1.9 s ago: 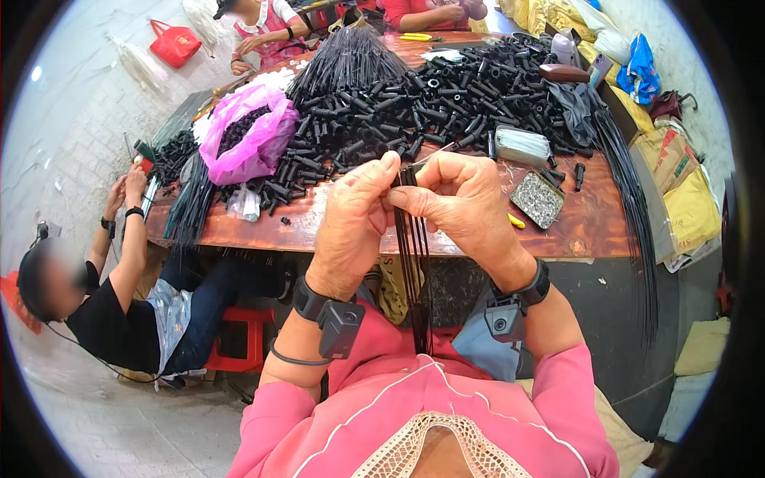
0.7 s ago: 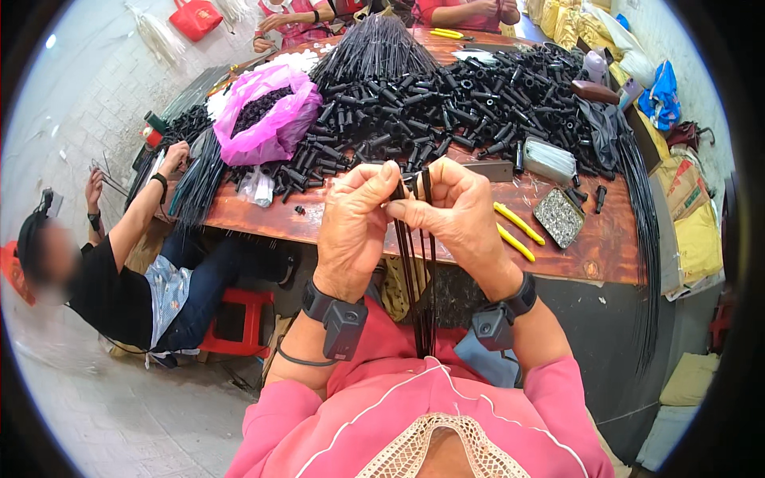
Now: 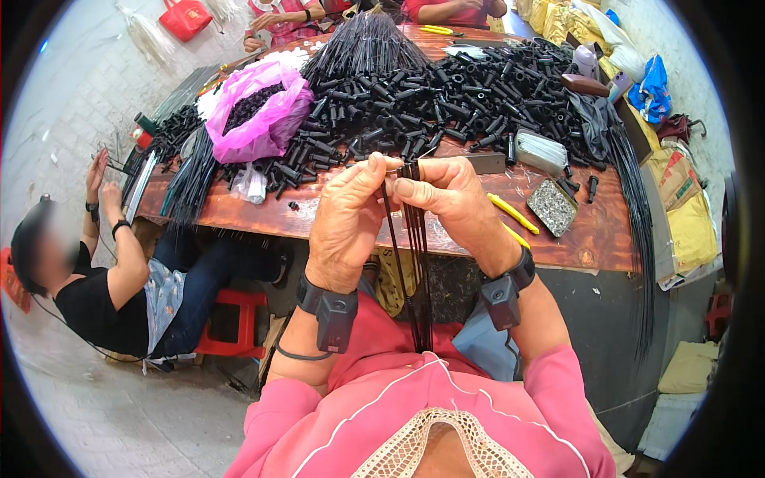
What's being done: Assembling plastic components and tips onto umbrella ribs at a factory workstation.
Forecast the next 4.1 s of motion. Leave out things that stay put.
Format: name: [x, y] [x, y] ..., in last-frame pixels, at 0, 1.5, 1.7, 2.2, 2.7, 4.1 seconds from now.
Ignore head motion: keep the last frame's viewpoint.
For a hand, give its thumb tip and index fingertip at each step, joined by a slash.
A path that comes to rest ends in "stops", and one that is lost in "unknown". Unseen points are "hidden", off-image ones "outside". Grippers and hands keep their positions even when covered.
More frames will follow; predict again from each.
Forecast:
bundle of black umbrella ribs threaded on wire: [414, 261] [456, 244] [457, 245] [448, 262] [439, 284] [431, 278]
black plastic umbrella notch cap: hidden hidden hidden [373, 161] [416, 158] [419, 176]
left hand: [369, 158]/[391, 161] [366, 197]/[360, 182] [363, 198]/[357, 185] [371, 174]/[374, 153] [393, 147]/[430, 130] [406, 168]/[425, 165]
right hand: [397, 183]/[385, 181] [467, 160]/[457, 161] [472, 162]/[459, 161] [454, 186]/[442, 184] [428, 212]/[416, 212] [409, 213]/[423, 220]

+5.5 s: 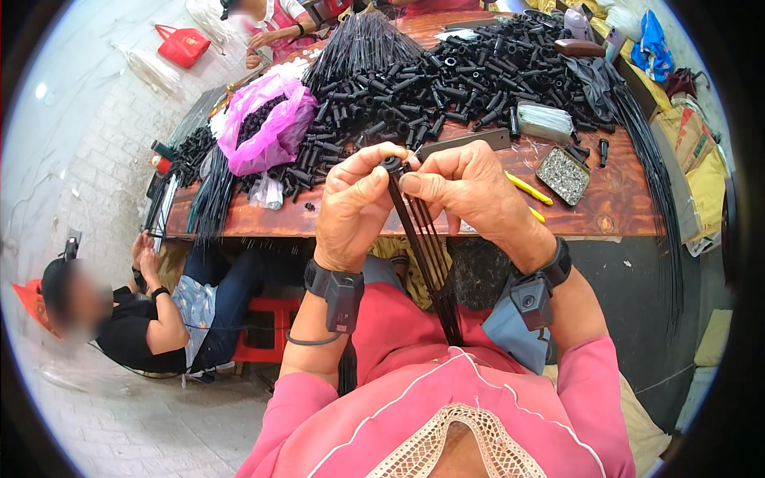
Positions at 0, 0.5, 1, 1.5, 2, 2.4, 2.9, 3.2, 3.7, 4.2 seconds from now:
bundle of black umbrella ribs threaded on wire: [430, 257] [426, 270] [434, 261] [436, 253] [432, 253] [425, 251] [407, 224] [421, 263] [417, 274] [420, 267]
black plastic umbrella notch cap: [392, 165] [390, 190] [412, 159] [424, 151] [424, 163] [412, 160] [370, 154] [411, 225] [405, 222] [406, 213]
left hand: [382, 169]/[403, 147] [365, 205]/[406, 181] [408, 171]/[412, 149] [406, 166]/[413, 164] [411, 174]/[414, 174] [412, 180]/[444, 159] [399, 166]/[384, 148] [394, 236]/[434, 234] [382, 221]/[420, 236] [381, 210]/[418, 225]
right hand: [405, 178]/[410, 196] [407, 204]/[424, 219] [408, 204]/[417, 189] [427, 183]/[434, 177] [427, 202]/[429, 195] [420, 192]/[410, 184] [399, 241]/[405, 229] [421, 294]/[416, 286] [428, 229]/[434, 221] [439, 224]/[425, 203]

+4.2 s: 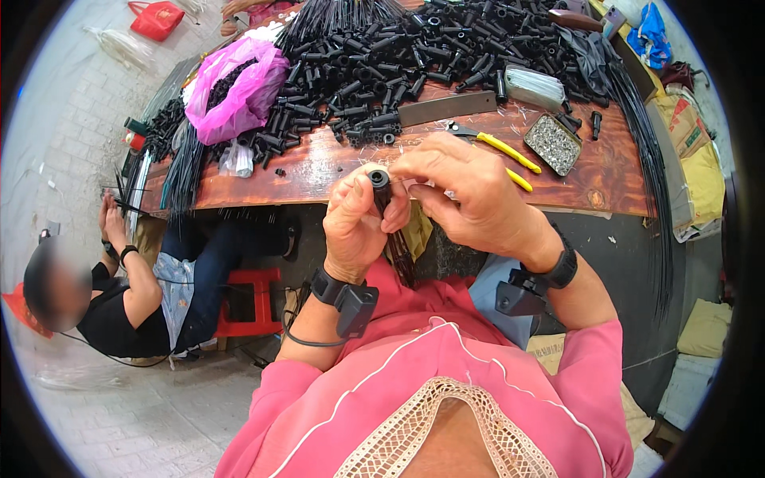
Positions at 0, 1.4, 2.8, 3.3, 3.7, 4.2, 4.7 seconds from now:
bundle of black umbrella ribs threaded on wire: [396, 239] [365, 258] [368, 277] [370, 275] [375, 264] [385, 263] [384, 253]
black plastic umbrella notch cap: [379, 179] [333, 202] [353, 232] [349, 231] [354, 216] [366, 213] [364, 196]
yellow-handled cutting pliers: [498, 151] [480, 165] [423, 217] [427, 224] [433, 216] [440, 220] [435, 210]
left hand: [351, 176]/[393, 192] [297, 197]/[364, 183] [391, 251]/[391, 208] [391, 251]/[395, 211] [386, 239]/[400, 205] [397, 243]/[407, 198] [326, 177]/[405, 177]
right hand: [416, 191]/[401, 168] [491, 199]/[493, 154] [455, 273]/[432, 228] [458, 239]/[456, 192] [458, 238]/[460, 189] [473, 236]/[474, 196] [461, 235]/[457, 213]

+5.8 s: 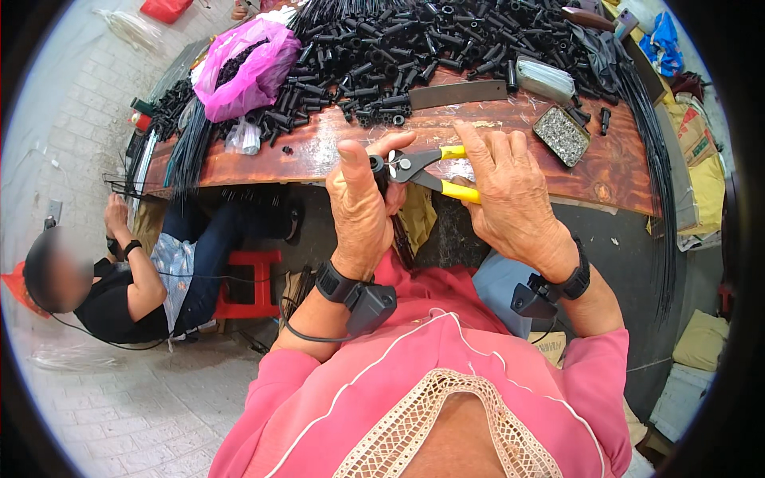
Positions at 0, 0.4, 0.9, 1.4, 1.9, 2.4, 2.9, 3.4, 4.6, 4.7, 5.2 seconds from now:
bundle of black umbrella ribs threaded on wire: [400, 235] [402, 234] [408, 207] [428, 201] [437, 210] [426, 222] [411, 224] [414, 222] [401, 236] stops
black plastic umbrella notch cap: [375, 164] [378, 165] [357, 162] [391, 157] [415, 156] [411, 166] [390, 170] [402, 169] [382, 186] stops
yellow-handled cutting pliers: [441, 171] [442, 174] [567, 109] [545, 113] [592, 102] [553, 114] [476, 131] [487, 134] [451, 194] stops
left hand: [335, 140]/[408, 140] [342, 140]/[412, 139] [340, 170]/[379, 171] [381, 169]/[413, 164] [408, 162]/[437, 155] [407, 169]/[434, 149] [364, 162]/[410, 141] [380, 160]/[420, 141] [359, 153]/[425, 162] stops
right hand: [477, 189]/[464, 120] [456, 177]/[476, 169] [576, 140]/[577, 126] [567, 130]/[566, 128] [568, 122]/[567, 116] [505, 147]/[502, 119] [411, 161]/[419, 146] [422, 161]/[426, 148] [480, 202]/[477, 183] [484, 199]/[474, 176] [491, 194]/[476, 156]

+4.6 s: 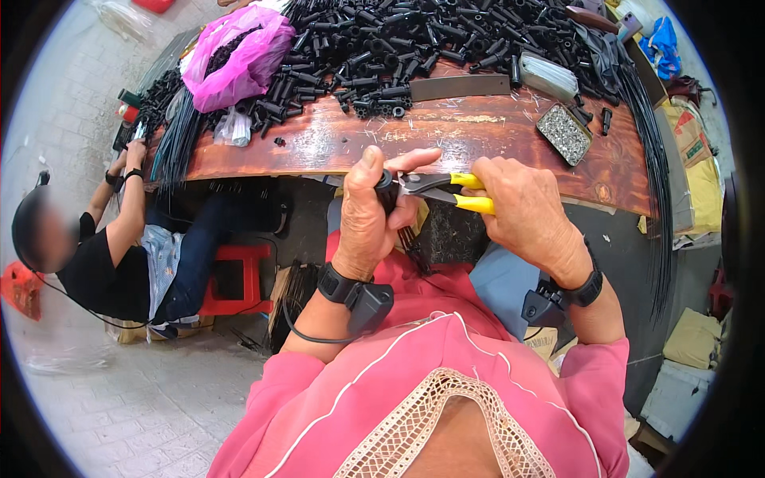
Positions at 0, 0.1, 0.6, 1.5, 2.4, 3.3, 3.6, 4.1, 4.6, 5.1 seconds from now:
bundle of black umbrella ribs threaded on wire: [405, 233] [406, 234] [406, 233] [399, 244] [230, 277] hidden hidden hidden hidden hidden
yellow-handled cutting pliers: [454, 190] [454, 187] [456, 187] [458, 188] [522, 118] [522, 128] stops
bundle of long black umbrella ribs: hidden hidden hidden hidden hidden hidden hidden hidden [660, 205] [692, 178]
left hand: [362, 144]/[430, 156] [358, 142]/[429, 151] [361, 145]/[428, 151] [356, 148]/[435, 173] [117, 207]/[135, 190] [319, 276]/[317, 273] [272, 251]/[270, 247] [333, 191]/[334, 187] [344, 178]/[347, 177] [373, 180]/[376, 190]
right hand: [485, 199]/[482, 179] [488, 196]/[480, 173] [497, 191]/[484, 152] [507, 195]/[504, 177] [518, 130]/[537, 121] [571, 201]/[574, 196] [650, 206]/[653, 204] [647, 203]/[662, 209] [659, 196]/[664, 205] [696, 199]/[697, 202]

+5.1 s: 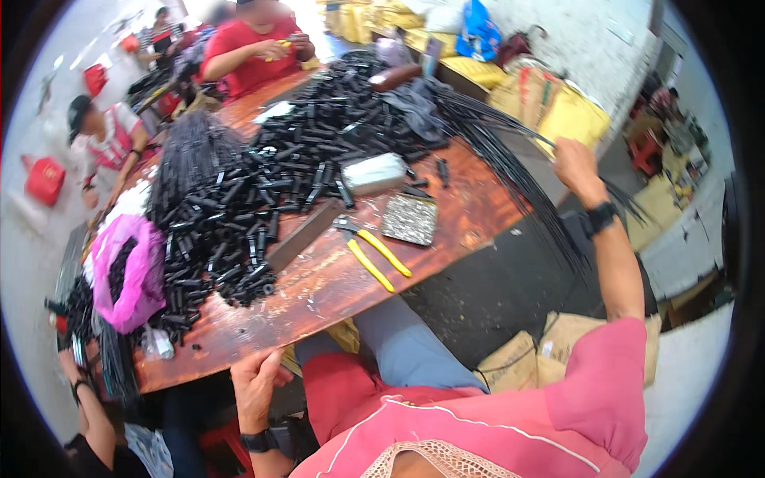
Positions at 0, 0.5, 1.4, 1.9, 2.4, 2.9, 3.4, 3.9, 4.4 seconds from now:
bundle of long black umbrella ribs: [544, 141] [559, 88] [427, 133] [232, 258] [209, 281] [215, 289] [234, 275] [212, 299] [218, 288]
single black umbrella rib: hidden hidden hidden hidden hidden hidden [309, 272] [476, 62] hidden
left hand: [278, 354]/[285, 358] [408, 266]/[393, 246] [338, 295]/[356, 280] [217, 243]/[237, 240] [177, 249]/[183, 195] [181, 252]/[202, 217] [215, 242]/[236, 204] [184, 263]/[196, 215] [188, 253]/[202, 196]
right hand: [559, 153]/[561, 154] [561, 127]/[559, 144] [445, 151]/[428, 139] [306, 293]/[304, 301] [274, 341]/[274, 347] [284, 331]/[281, 329] [329, 281]/[326, 284] [480, 77]/[480, 94] [518, 169]/[523, 151]

